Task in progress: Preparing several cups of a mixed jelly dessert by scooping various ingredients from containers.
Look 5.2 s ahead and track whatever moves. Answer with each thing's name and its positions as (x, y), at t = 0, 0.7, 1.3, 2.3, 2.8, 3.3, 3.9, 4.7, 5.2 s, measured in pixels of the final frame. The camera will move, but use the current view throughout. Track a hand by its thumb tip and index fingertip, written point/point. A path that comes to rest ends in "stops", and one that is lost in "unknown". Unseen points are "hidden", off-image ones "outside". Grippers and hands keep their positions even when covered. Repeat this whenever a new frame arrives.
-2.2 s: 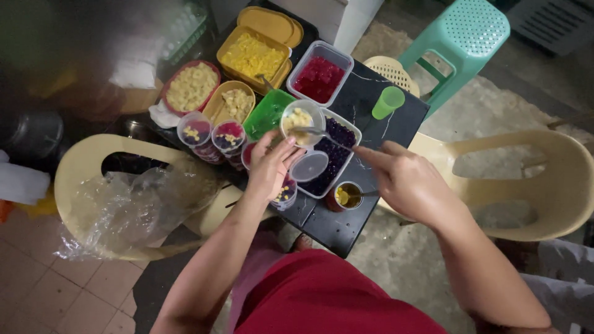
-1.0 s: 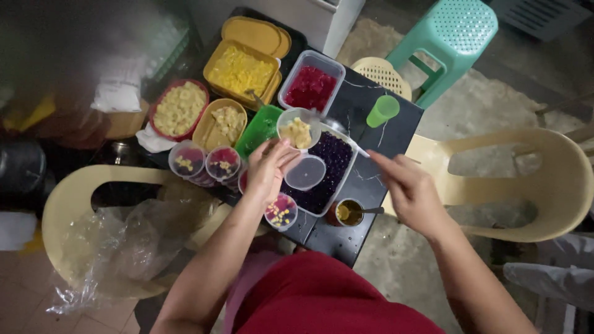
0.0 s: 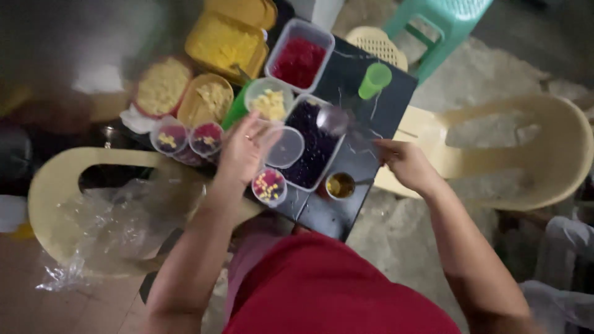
clear plastic cup with hinged lid: (268, 102) (230, 133) (228, 133) (234, 137) (239, 145) (286, 144) (293, 144) (244, 156) (248, 155)
large metal serving spoon: (353, 130) (302, 165) (289, 164) (291, 176) (299, 169) (334, 144) (335, 145) (294, 170) (293, 173)
left hand: (250, 114)/(262, 118) (213, 148)/(225, 143) (209, 148)/(223, 143) (215, 152)/(226, 151) (221, 152)/(232, 150) (270, 149)/(274, 146) (274, 150)/(280, 140) (229, 169)/(232, 150) (231, 166)/(235, 151)
right hand: (387, 156)/(373, 142) (319, 172)/(318, 172) (298, 174)/(299, 173) (304, 191)/(294, 181) (316, 191)/(307, 181) (364, 175)/(353, 161) (378, 175)/(360, 156) (309, 192)/(304, 173) (308, 191)/(300, 180)

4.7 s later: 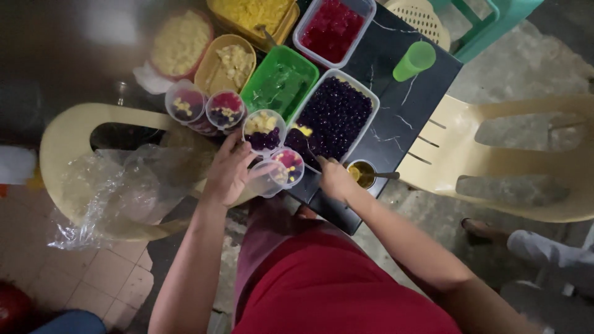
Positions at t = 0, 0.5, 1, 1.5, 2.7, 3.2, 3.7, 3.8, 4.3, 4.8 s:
clear plastic cup with hinged lid: (264, 133) (267, 131) (271, 126) (303, 119) (291, 97) (276, 81) (270, 72) (272, 71) stops
large metal serving spoon: (311, 151) (310, 155) (320, 153) (363, 129) (361, 131) (360, 68) (349, 53) (344, 52) (326, 68) (323, 74)
left hand: (247, 144)/(251, 125) (249, 142)/(253, 126) (248, 141)/(256, 124) (283, 122)/(289, 119) (272, 102)/(275, 95) (252, 83)/(253, 81) (250, 77)/(256, 69) (250, 75)/(255, 67) (254, 78)/(257, 73) (256, 74)/(265, 71)
right hand: (324, 176)/(321, 156) (324, 175)/(316, 163) (341, 178)/(329, 164) (399, 162)/(383, 144) (387, 174)/(377, 149) (361, 85)/(360, 84) (346, 74)/(347, 71) (344, 69)/(347, 63) (331, 88)/(329, 80) (335, 91)/(328, 83)

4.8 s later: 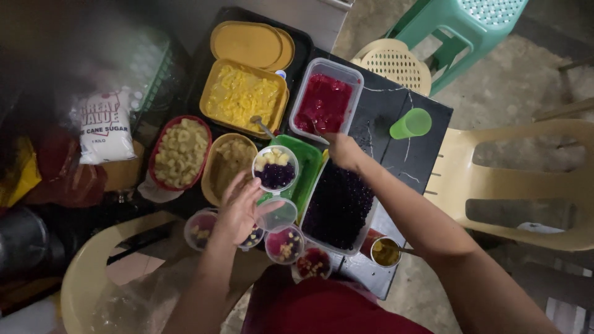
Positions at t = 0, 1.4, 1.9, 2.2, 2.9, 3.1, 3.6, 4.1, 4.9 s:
clear plastic cup with hinged lid: (275, 170) (282, 167) (277, 168) (275, 167) (273, 167) (271, 167) (280, 154) (314, 163) (302, 182)
large metal serving spoon: (316, 131) (313, 137) (307, 134) (307, 131) (308, 134) (310, 141) (327, 146) (372, 164) (393, 148)
left hand: (256, 180)/(262, 167) (264, 176)/(268, 165) (258, 177)/(265, 166) (256, 175)/(263, 164) (252, 175)/(260, 167) (253, 176)/(261, 165) (263, 163)/(270, 158) (293, 166)/(298, 165) (285, 192)/(283, 184)
right hand: (332, 148)/(322, 139) (317, 150)/(313, 146) (315, 148)/(309, 144) (315, 146)/(308, 146) (310, 149)/(303, 142) (319, 160)/(311, 152) (336, 171)/(329, 158) (414, 193)/(394, 176) (432, 184)/(414, 160)

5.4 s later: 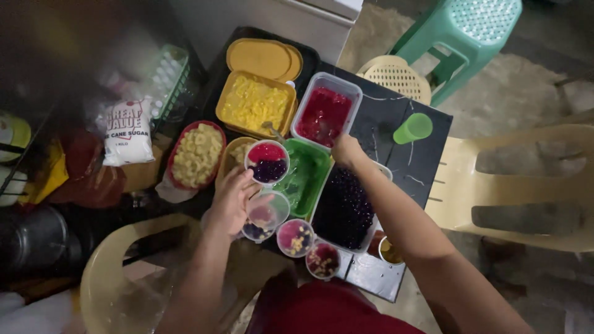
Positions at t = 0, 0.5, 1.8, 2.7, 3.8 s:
clear plastic cup with hinged lid: (266, 163) (275, 156) (269, 156) (278, 149) (339, 194)
large metal serving spoon: (331, 137) (318, 137) (321, 133) (330, 136) (388, 206)
left hand: (246, 172)/(254, 164) (255, 163)/(262, 158) (249, 164)/(256, 160) (259, 157)/(266, 153) (316, 202)/(321, 197)
right hand: (334, 148)/(336, 148) (326, 150)/(319, 145) (330, 139)/(328, 145) (344, 151)/(334, 144) (449, 237)/(427, 218)

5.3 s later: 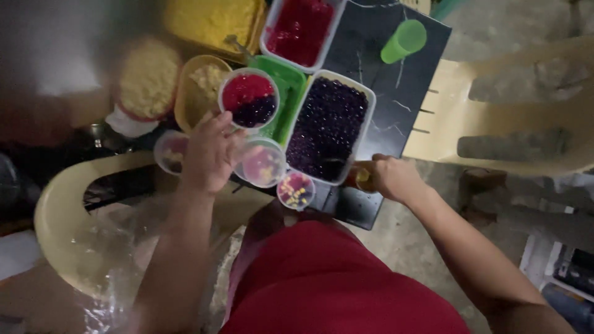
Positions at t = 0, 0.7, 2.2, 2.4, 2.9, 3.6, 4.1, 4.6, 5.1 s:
clear plastic cup with hinged lid: (249, 100) (263, 163) (269, 172) (289, 164) (305, 163) (278, 175) (275, 176) (271, 186) (278, 188)
large metal serving spoon: (348, 161) (335, 161) (348, 136) (371, 136) (359, 166) (319, 152) stops
left hand: (225, 119)/(230, 107) (246, 185)/(251, 163) (252, 192)/(257, 178) (279, 190)/(275, 173) (285, 176)/(301, 168) (262, 191)/(270, 179) (257, 192)/(268, 183) (254, 203)/(262, 192) (263, 206)/(266, 190)
right hand: (373, 177)/(364, 168) (367, 167)/(350, 161) (391, 143)/(370, 139) (421, 149)/(399, 142) (427, 178)/(404, 170) (345, 158)/(331, 154) (337, 159)/(327, 156) (340, 160)/(326, 154) (337, 156)/(331, 157)

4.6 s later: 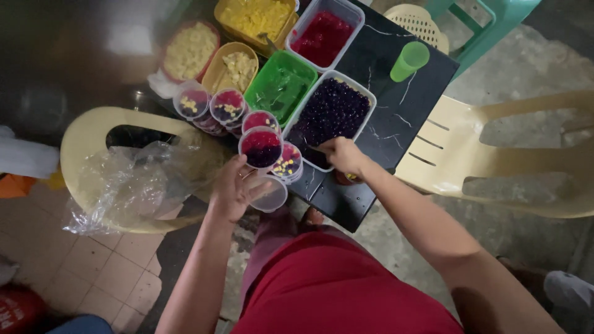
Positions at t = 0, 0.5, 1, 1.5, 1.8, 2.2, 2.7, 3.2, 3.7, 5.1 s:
clear plastic cup with hinged lid: (261, 148) (266, 152) (265, 143) (253, 122) (257, 111) (253, 84) (197, 45) (204, 21) (219, 26) (214, 21)
large metal serving spoon: (310, 147) (314, 150) (318, 151) (331, 155) (337, 154) (333, 146) (328, 140) stops
small metal spoon: (270, 44) (270, 44) (270, 44) (270, 44) (270, 44) (270, 44) (271, 46) (246, 20) outside outside
left hand: (241, 157)/(251, 155) (249, 162)/(255, 152) (243, 150)/(266, 146) (226, 128)/(251, 127) (232, 119)/(242, 102) (231, 91)/(238, 80) (179, 54)/(183, 43) (182, 22)/(192, 24) (202, 23)/(210, 28) (195, 21)/(204, 21)
right hand: (331, 155)/(320, 148) (330, 152)/(324, 153) (335, 155)/(330, 153) (354, 165)/(348, 157) (366, 154)/(360, 149) (354, 131)/(353, 124) (280, 68)/(280, 48) outside (243, 14)/outside (237, 9)/outside

